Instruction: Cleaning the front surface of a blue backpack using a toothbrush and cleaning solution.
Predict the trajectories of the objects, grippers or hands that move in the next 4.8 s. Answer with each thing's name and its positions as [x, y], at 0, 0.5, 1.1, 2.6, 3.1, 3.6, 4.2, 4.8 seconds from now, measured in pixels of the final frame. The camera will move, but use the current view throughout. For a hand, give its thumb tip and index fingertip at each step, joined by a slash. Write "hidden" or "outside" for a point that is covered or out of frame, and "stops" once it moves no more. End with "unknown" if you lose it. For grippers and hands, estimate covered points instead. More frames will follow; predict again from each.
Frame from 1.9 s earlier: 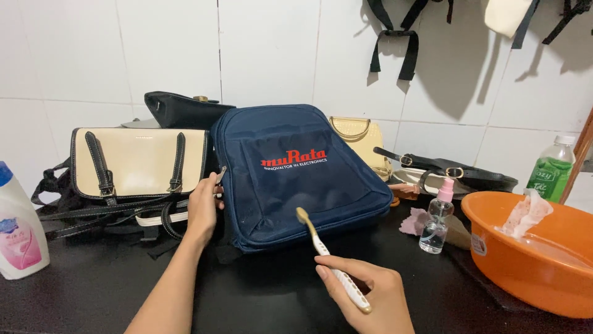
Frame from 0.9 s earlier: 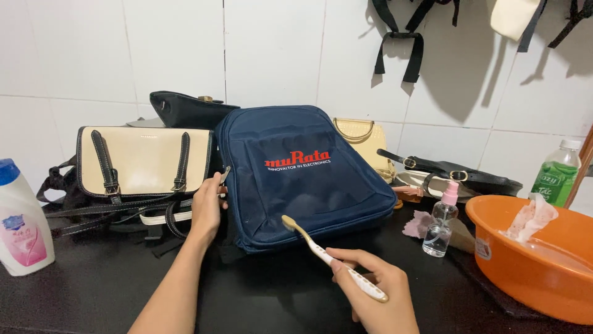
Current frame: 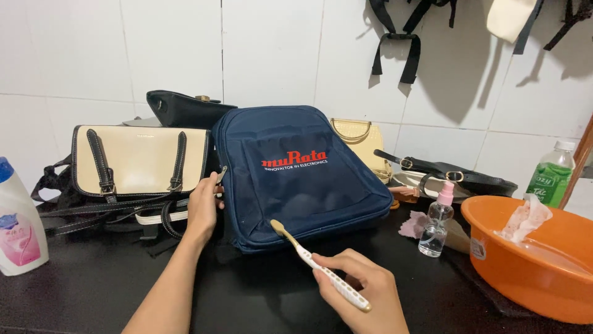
white and gold toothbrush: [318, 266] [367, 255] [316, 266] [258, 264] [298, 263] [336, 196] [366, 182] [346, 204]
right hand: [316, 274]/[308, 261] [364, 261]/[358, 252] [317, 275]/[308, 259] [251, 269]/[257, 262] [294, 271]/[290, 261] [341, 200]/[336, 189] [370, 177]/[366, 176] [357, 185]/[353, 195]

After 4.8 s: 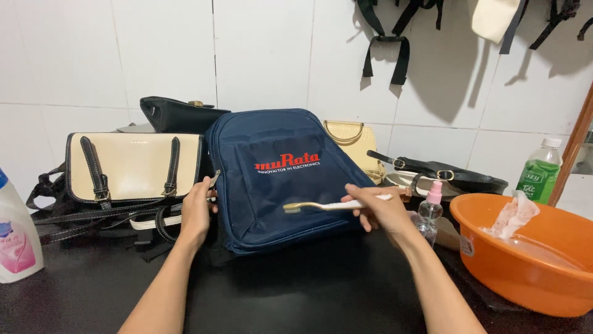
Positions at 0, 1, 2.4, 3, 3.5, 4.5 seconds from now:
white and gold toothbrush: [337, 205] [334, 207] [340, 204] [343, 203] [357, 202] [365, 203]
right hand: [348, 186]/[345, 196] [341, 187]/[344, 202] [345, 186]/[350, 201] [351, 185]/[353, 202] [368, 183]/[367, 197] [377, 182]/[373, 194]

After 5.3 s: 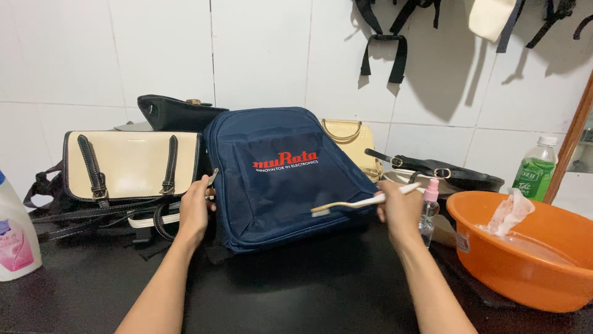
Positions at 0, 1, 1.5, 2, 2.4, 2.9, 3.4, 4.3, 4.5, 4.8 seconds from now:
white and gold toothbrush: [366, 201] [536, 200] [513, 217] [528, 198] [525, 192] [444, 181] [390, 216] [388, 234] [364, 245] [380, 241]
right hand: [379, 183]/[375, 195] [534, 174]/[538, 209] [490, 198]/[504, 241] [534, 164]/[557, 203] [530, 161]/[545, 199] [466, 145]/[453, 174] [407, 190]/[389, 211] [385, 237]/[384, 226] [366, 249]/[356, 238] [381, 248]/[373, 238]

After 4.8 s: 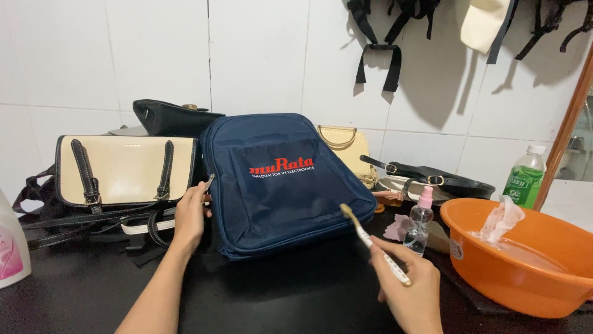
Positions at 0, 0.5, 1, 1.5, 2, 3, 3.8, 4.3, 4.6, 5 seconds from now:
white and gold toothbrush: [373, 246] [364, 254] [353, 255] [350, 259] [365, 250] [386, 233] [395, 246] [393, 249] [385, 254] [373, 255]
right hand: [374, 253]/[367, 243] [364, 265]/[358, 248] [354, 266]/[346, 252] [350, 268]/[341, 254] [365, 259]/[359, 244] [386, 235]/[381, 229] [395, 248]/[387, 245] [393, 252]/[387, 249] [386, 254]/[378, 254] [375, 257]/[366, 254]

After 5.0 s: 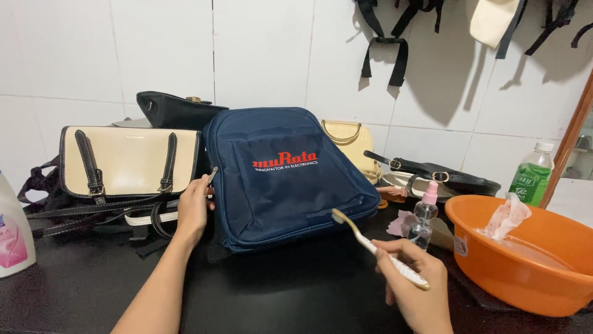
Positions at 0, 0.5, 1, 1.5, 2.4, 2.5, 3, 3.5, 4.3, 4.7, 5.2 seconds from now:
white and gold toothbrush: [377, 250] [385, 244] [377, 240] [375, 239] [356, 244] [370, 234] [394, 217] [393, 213] [384, 212] [397, 213] [395, 212]
right hand: [379, 252]/[370, 249] [383, 246]/[377, 243] [378, 245]/[371, 238] [376, 245]/[369, 235] [360, 253]/[351, 241] [372, 241]/[368, 232] [393, 219]/[389, 217] [393, 213]/[388, 214] [382, 215]/[379, 213] [395, 218]/[390, 215] [394, 217]/[389, 215]

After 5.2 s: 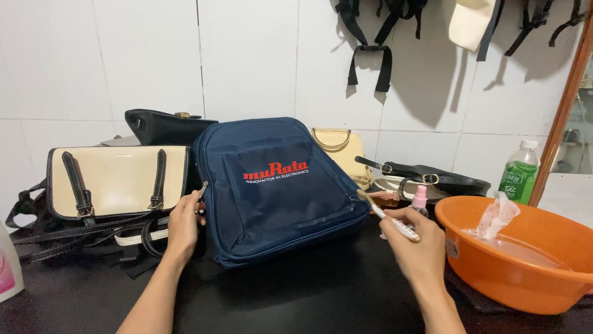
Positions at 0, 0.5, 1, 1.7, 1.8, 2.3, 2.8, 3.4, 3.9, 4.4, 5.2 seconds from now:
white and gold toothbrush: [386, 217] [374, 214] [377, 212] [375, 213] [385, 212] [377, 213] [382, 222] [396, 233] [403, 231] [393, 223] [370, 198]
right hand: [385, 223]/[381, 220] [373, 217]/[368, 212] [376, 216]/[372, 209] [377, 215]/[372, 212] [384, 214]/[381, 212] [378, 216]/[373, 213] [384, 224]/[378, 223] [390, 229]/[393, 237] [401, 227]/[403, 236] [388, 224]/[387, 223] [369, 200]/[367, 198]

